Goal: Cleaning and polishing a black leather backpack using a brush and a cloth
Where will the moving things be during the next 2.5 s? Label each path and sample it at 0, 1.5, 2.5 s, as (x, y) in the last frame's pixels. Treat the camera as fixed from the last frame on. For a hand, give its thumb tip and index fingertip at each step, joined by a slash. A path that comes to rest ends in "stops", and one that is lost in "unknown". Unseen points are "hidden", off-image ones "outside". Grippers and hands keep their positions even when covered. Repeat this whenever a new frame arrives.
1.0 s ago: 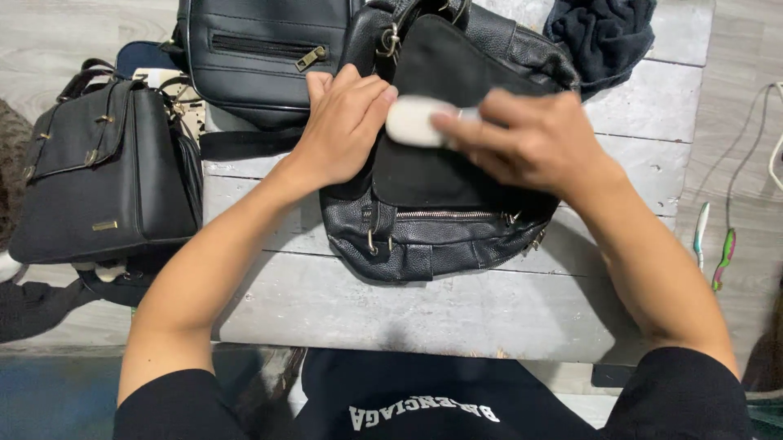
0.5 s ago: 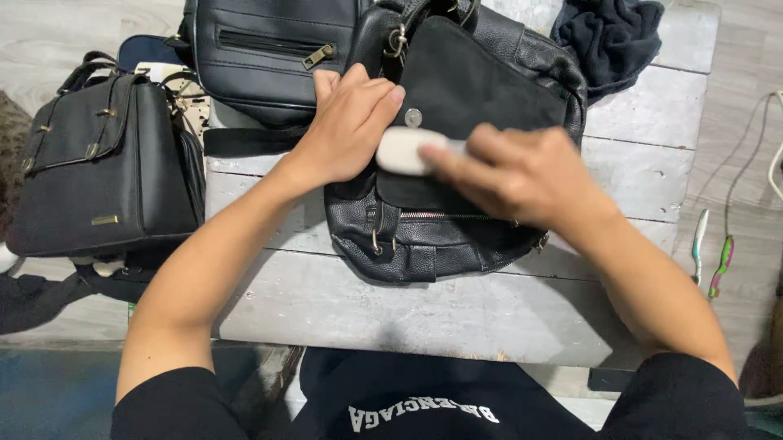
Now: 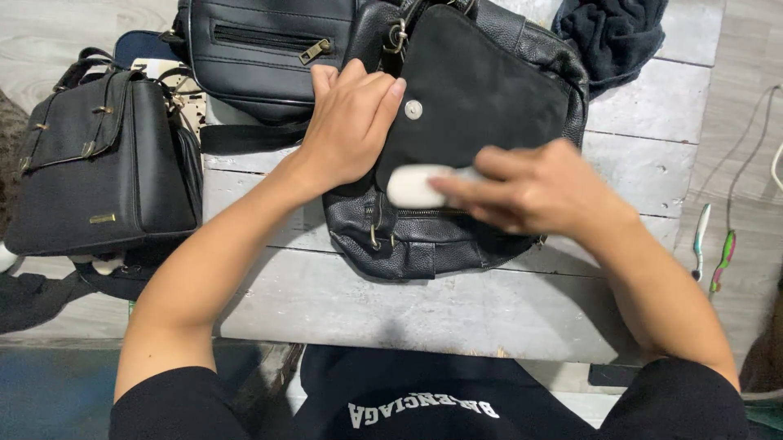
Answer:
white cleaning brush: (425, 187) (517, 190) (536, 186)
right hand: (469, 195)/(436, 172) (552, 202)/(528, 176) (570, 198)/(548, 174)

